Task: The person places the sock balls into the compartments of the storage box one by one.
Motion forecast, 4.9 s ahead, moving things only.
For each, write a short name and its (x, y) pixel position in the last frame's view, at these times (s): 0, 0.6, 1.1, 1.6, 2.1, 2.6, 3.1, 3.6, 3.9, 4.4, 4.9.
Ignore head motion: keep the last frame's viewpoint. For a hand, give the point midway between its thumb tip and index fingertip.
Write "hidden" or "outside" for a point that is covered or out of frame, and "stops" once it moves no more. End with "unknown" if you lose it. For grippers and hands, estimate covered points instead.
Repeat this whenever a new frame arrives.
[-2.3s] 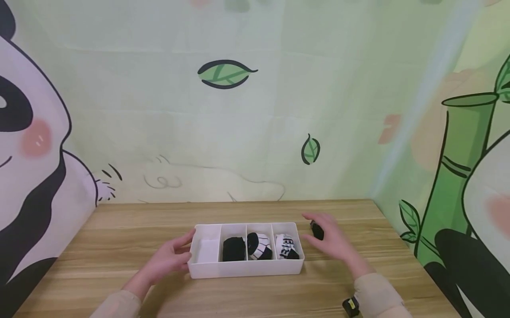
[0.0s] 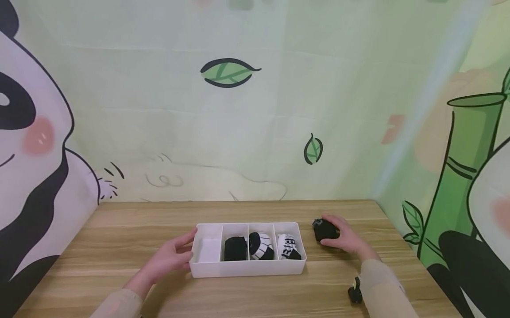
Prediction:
black sock ball with gray patch: (326, 231) (324, 233) (323, 231) (317, 222) (305, 219) (289, 221) (272, 227) (256, 231) (248, 233) (232, 237) (222, 238)
right hand: (314, 223) (312, 225) (312, 224) (307, 216) (296, 214) (281, 215) (265, 221) (251, 225) (244, 227) (229, 230) (217, 231)

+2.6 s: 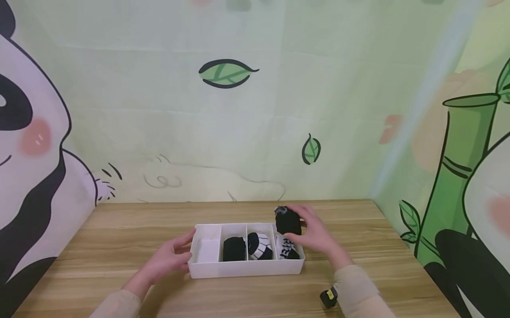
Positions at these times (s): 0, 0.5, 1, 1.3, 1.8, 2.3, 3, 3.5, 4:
black sock ball with gray patch: (288, 221) (270, 227) (255, 231) (247, 233) (231, 237) (220, 239) (207, 238) (205, 247) (206, 247)
right hand: (280, 215) (264, 221) (249, 225) (242, 227) (228, 230) (216, 231) (205, 230) (203, 230) (210, 233)

